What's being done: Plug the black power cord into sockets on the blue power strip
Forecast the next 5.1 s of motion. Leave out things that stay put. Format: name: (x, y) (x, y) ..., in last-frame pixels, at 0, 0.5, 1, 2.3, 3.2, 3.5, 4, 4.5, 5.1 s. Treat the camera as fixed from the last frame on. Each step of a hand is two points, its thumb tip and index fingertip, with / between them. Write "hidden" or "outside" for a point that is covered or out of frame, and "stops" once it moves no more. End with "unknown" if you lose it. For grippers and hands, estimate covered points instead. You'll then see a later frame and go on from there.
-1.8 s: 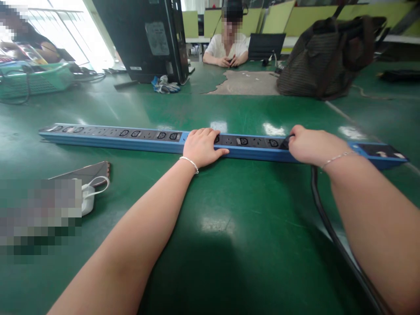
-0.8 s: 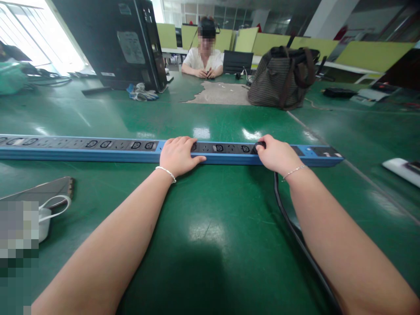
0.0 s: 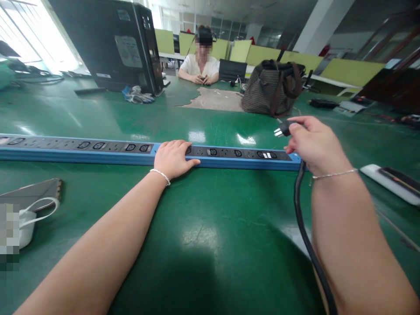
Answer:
black power cord with plug: (286, 128) (295, 147) (289, 152) (284, 154) (283, 155) (284, 155) (282, 155) (282, 155) (295, 144)
right hand: (288, 125)/(285, 120) (297, 145)/(294, 146) (290, 149)/(288, 150) (282, 151)/(284, 153) (284, 151)/(288, 152) (284, 151)/(291, 155) (282, 152)/(287, 157) (283, 151)/(287, 157) (298, 140)/(297, 150)

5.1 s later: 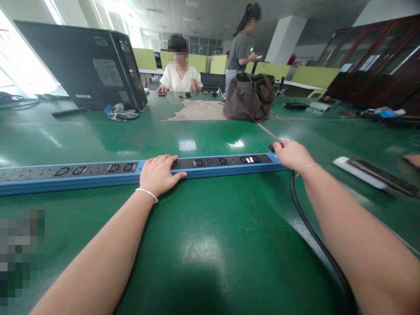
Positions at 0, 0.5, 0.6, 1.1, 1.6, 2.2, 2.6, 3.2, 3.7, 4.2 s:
black power cord with plug: (274, 147) (285, 152) (282, 153) (277, 155) (274, 156) (275, 156) (275, 156) (275, 157) (275, 157) (284, 144)
right hand: (274, 143)/(276, 152) (285, 149)/(285, 155) (282, 150)/(284, 154) (275, 152)/(280, 153) (275, 152)/(281, 153) (274, 153)/(280, 154) (275, 153)/(282, 155) (275, 151)/(282, 156) (276, 151)/(281, 156) (282, 141)/(289, 147)

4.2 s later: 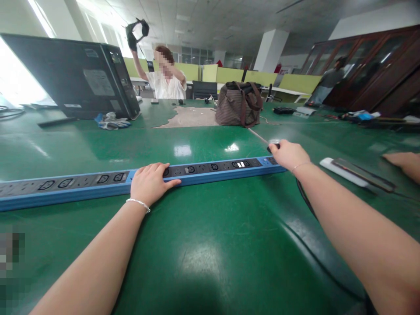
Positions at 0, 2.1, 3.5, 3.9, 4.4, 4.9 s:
black power cord with plug: (272, 148) hidden (258, 162) stops

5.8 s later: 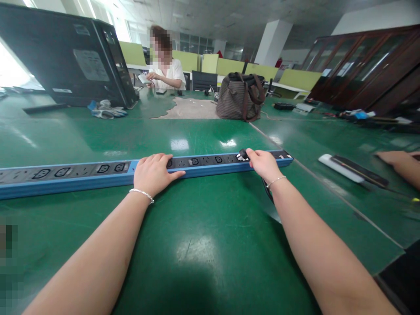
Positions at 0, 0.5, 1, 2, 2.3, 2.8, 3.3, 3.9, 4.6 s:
black power cord with plug: (244, 155) (233, 155) stops
right hand: (248, 149)/(251, 164) (233, 152)/(237, 161) (230, 156)/(235, 166) unknown

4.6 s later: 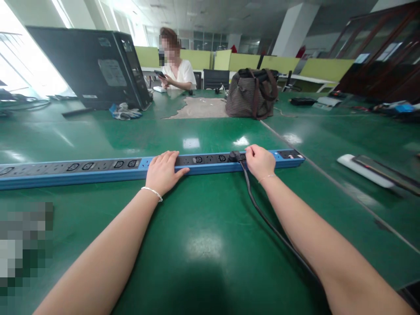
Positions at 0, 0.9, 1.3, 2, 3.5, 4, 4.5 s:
black power cord with plug: (236, 157) (238, 157) (238, 156) (227, 146) (182, 155) (183, 159) (183, 160)
left hand: (188, 167)/(180, 152) (236, 157)/(239, 153) (235, 157)/(239, 153) (231, 150)/(229, 139) (188, 158)/(187, 149) (189, 161)/(187, 153) (189, 163)/(186, 153)

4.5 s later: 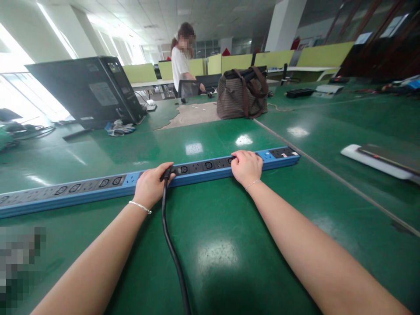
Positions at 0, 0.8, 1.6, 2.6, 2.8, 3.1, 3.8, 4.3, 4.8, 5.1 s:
black power cord with plug: (169, 171) (169, 171) (168, 171) (147, 159) (124, 161) (123, 170) (125, 174) (125, 178) (129, 177) (130, 177)
left hand: (173, 174)/(171, 164) (173, 174)/(172, 165) (172, 173)/(170, 164) (152, 161)/(146, 150) (131, 164)/(127, 155) (128, 173)/(127, 164) (130, 176)/(127, 168) (130, 181)/(126, 171) (131, 171)/(125, 173) (131, 174)/(125, 178)

